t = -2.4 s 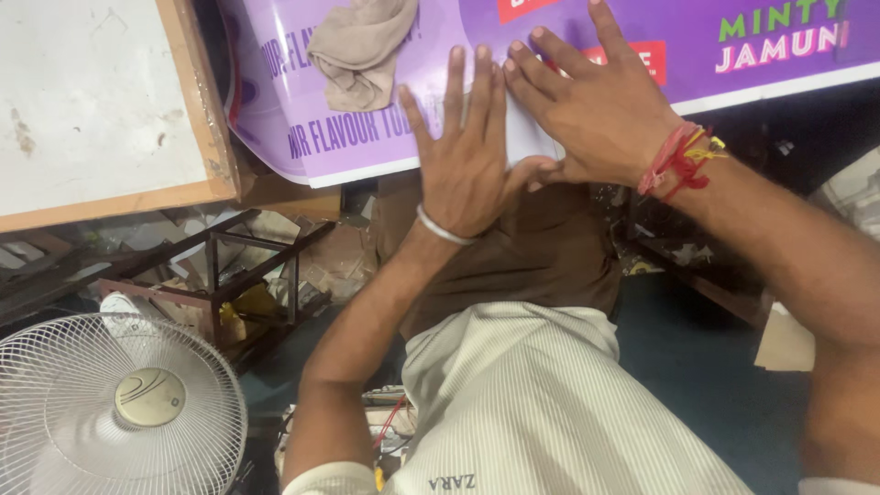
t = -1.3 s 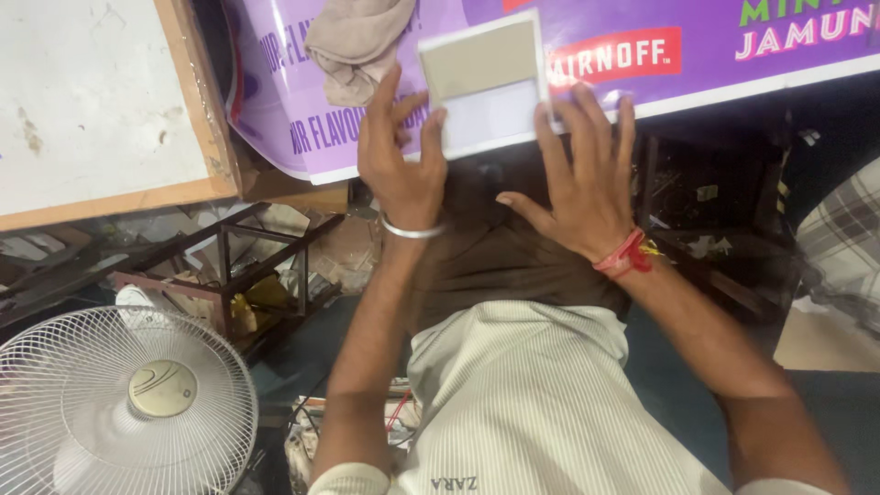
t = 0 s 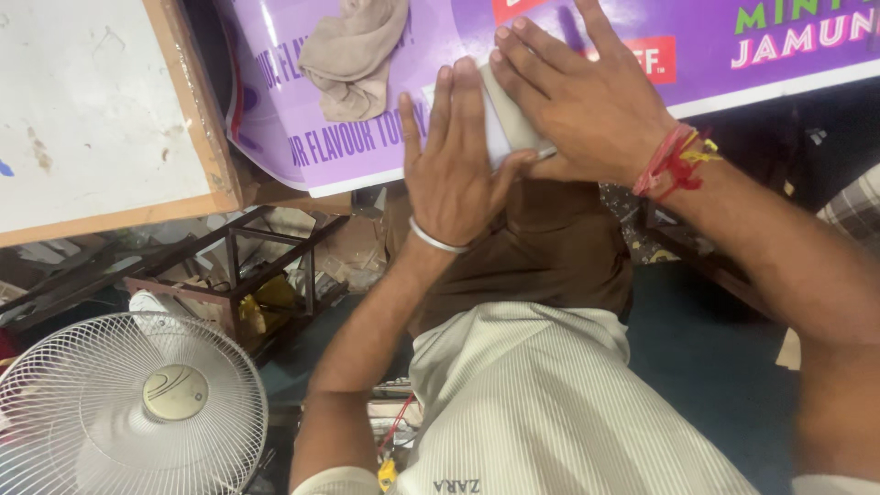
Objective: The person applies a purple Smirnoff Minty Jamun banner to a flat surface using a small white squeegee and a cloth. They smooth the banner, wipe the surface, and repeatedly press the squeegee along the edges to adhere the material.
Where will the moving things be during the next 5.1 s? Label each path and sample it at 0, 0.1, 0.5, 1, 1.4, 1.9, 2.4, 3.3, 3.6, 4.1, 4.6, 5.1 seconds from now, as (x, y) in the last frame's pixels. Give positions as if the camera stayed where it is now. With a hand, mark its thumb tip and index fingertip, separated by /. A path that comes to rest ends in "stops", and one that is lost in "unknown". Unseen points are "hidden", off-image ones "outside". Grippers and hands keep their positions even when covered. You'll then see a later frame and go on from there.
white-rimmed tray with beige and white inside: (498, 113) (495, 116) (496, 119) (488, 136) (498, 138) (496, 149) (499, 166) outside hidden hidden hidden hidden
beige recessed cardboard tray: hidden hidden hidden hidden hidden hidden hidden outside outside (614, 27) (640, 49) (672, 40)
crumpled beige cloth: (353, 55) (353, 55) (353, 55) (353, 55) (353, 55) (353, 55) (353, 55) (353, 55) (353, 55) (365, 15) (425, 91) (575, 56)
left hand: (537, 150)/(466, 70) (528, 149)/(454, 72) (528, 147)/(463, 73) (451, 109)/(443, 75) (458, 123)/(455, 93) (465, 118)/(451, 99) (454, 130)/(448, 123) (398, 124)/(405, 131) (402, 116)/(403, 127) (401, 105)/(393, 103) (331, 82)/(358, 86) (593, 129)/(609, 76)
right hand: (526, 162)/(501, 57) (522, 169)/(505, 59) (515, 163)/(501, 62) (494, 194)/(500, 72) (501, 204)/(515, 75) (498, 204)/(504, 84) (505, 218)/(497, 112) (470, 20)/outside (462, 64)/outside (580, 121)/(593, 96) (577, 107)/(588, 104) (580, 111)/(588, 85)

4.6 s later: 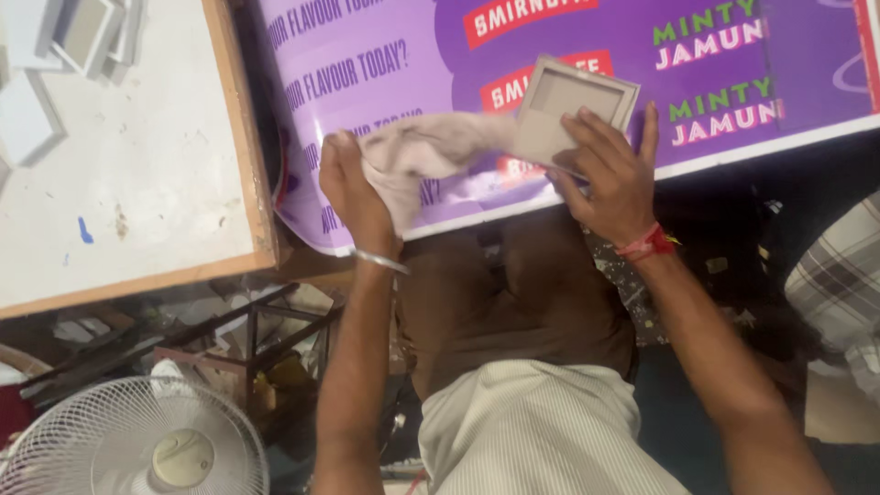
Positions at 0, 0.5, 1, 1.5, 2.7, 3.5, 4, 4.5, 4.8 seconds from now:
beige recessed cardboard tray: (573, 115) (591, 108) (588, 103) (593, 112) (610, 102) (612, 110) (613, 112) (646, 105) (639, 106)
crumpled beige cloth: (419, 151) (541, 127) (538, 107) (528, 113) (453, 114) (506, 70) (518, 110) (522, 93) (578, 113)
left hand: (344, 139)/(366, 144) (559, 184)/(564, 141) (557, 193)/(560, 167) (536, 170)/(512, 152) (420, 125)/(420, 108) (534, 141)/(543, 129) (529, 183)/(551, 159) (536, 143)/(550, 99) (591, 167)/(614, 147)
right hand: (547, 169)/(557, 167) (548, 171)/(553, 151) (580, 174)/(587, 174) (571, 175)/(585, 180) (626, 137)/(618, 128) (578, 170)/(584, 173) (604, 170)/(609, 144) (610, 171)/(616, 163) (615, 169)/(621, 171)

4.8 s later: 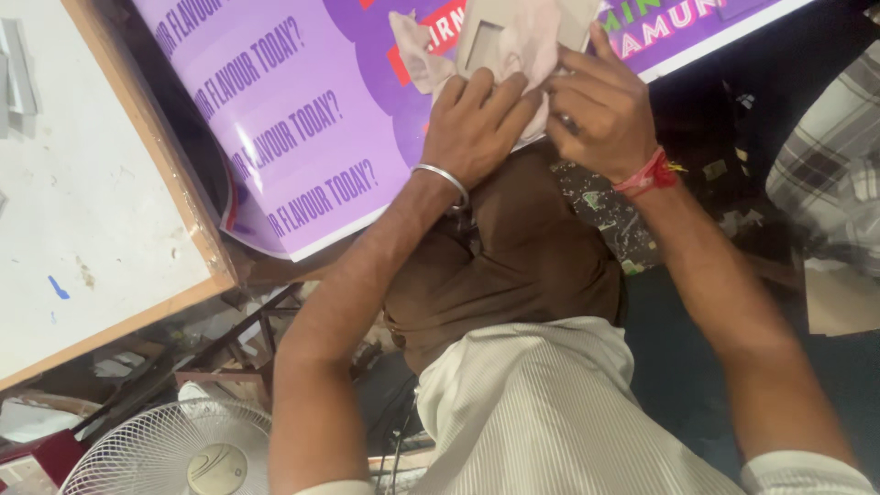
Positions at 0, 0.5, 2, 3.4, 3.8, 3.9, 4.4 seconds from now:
beige recessed cardboard tray: (523, 44) (541, 47) (520, 63) (502, 63) (524, 72) (526, 68) (503, 61)
crumpled beige cloth: (495, 58) (447, 51) (297, 110) (321, 88) stops
left hand: (518, 116)/(535, 89) (455, 103)/(461, 77) (293, 112)/(228, 96) (497, 63)/(452, 23) (513, 56)/outside (517, 63)/(491, 5) (499, 54)/(439, 6)
right hand: (551, 109)/(557, 111) (543, 106)/(553, 115) (517, 128)/(521, 92) unknown

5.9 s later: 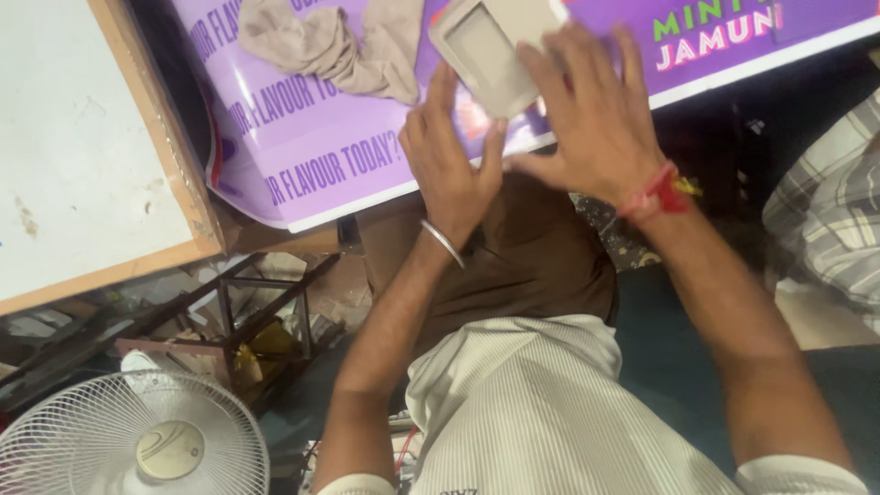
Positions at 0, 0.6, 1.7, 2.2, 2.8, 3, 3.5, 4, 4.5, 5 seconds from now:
beige recessed cardboard tray: (500, 48) (512, 111) (491, 131) (485, 162) (486, 165) (503, 165) (488, 160) (459, 166) (464, 163) (468, 140)
left hand: (501, 124)/(442, 69) (494, 88)/(443, 14) (464, 126)/(383, 76) (460, 119)/(476, 31) (461, 147)/(433, 84) (501, 157)/(462, 87) (503, 189)/(462, 117) (459, 177)/(406, 113) (413, 118)/(398, 128) (372, 147)/(367, 124)
right hand: (510, 161)/(531, 48) (553, 138)/(479, 24) (501, 187)/(501, 61) (532, 210)/(483, 85) (525, 211)/(494, 91) (532, 215)/(497, 92) (516, 211)/(484, 105) (500, 216)/(484, 94) (495, 218)/(481, 96) (490, 205)/(506, 76)

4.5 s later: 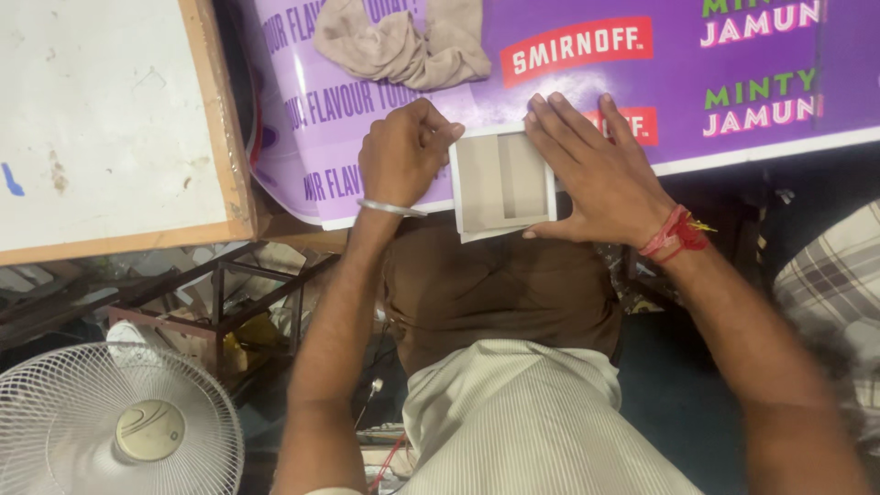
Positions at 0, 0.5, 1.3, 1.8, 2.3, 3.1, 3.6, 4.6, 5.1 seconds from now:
beige recessed cardboard tray: (503, 180) (512, 158) (502, 140) (500, 139) (489, 139) (495, 138) (497, 141) (501, 136) (505, 146)
left hand: (460, 129)/(443, 136) (417, 151)/(415, 128) (441, 143)/(437, 129) (451, 145)/(434, 129) (472, 177)/(437, 123) (455, 145)/(444, 127) (444, 136)/(448, 126) (551, 226)/(470, 142) (456, 135)/(400, 97)
right hand: (526, 238)/(532, 118) (523, 224)/(560, 104) (495, 167)/(454, 113) (489, 152)/(458, 123) (489, 169)/(454, 114) (485, 173)/(452, 113) (484, 173)/(455, 114) (464, 164)/(460, 121) (487, 155)/(464, 125)

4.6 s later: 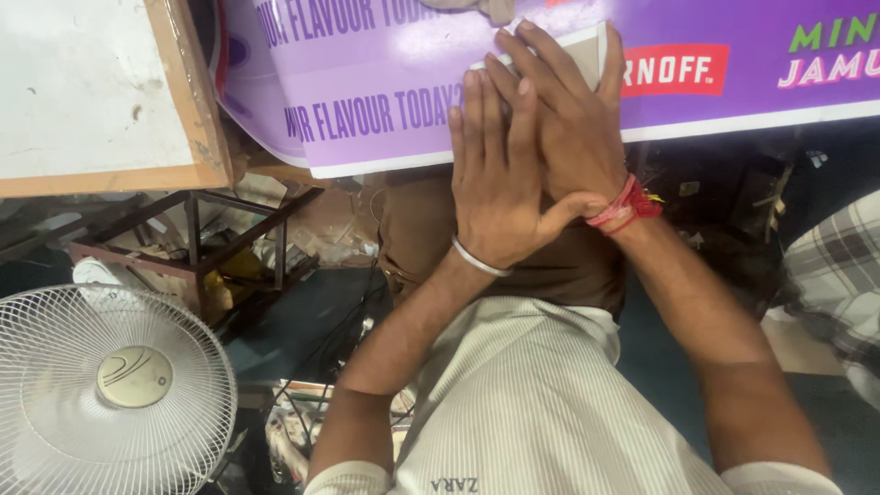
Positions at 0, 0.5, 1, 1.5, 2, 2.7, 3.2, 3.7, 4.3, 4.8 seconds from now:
beige recessed cardboard tray: (547, 85) (550, 99) (542, 97) (535, 99) (554, 98) (560, 99) (560, 93) (569, 99) stops
left hand: (596, 202)/(510, 92) (487, 79)/(424, 21) (463, 75)/(401, 15) (459, 77)/(404, 33) (481, 67)/(429, 11) (538, 135)/(489, 72) (532, 136)/(547, 59) (506, 119)/(502, 117) (515, 134)/(502, 148) (523, 75)/(494, 99)
right hand: (495, 117)/(494, 61) (523, 108)/(500, 67) (518, 97)/(486, 73) (522, 101)/(494, 67) (537, 99)/(509, 68) (522, 106)/(513, 76) (541, 98)/(540, 54) (561, 91)/(540, 56) (550, 92)/(552, 29) (550, 90)/(557, 27)

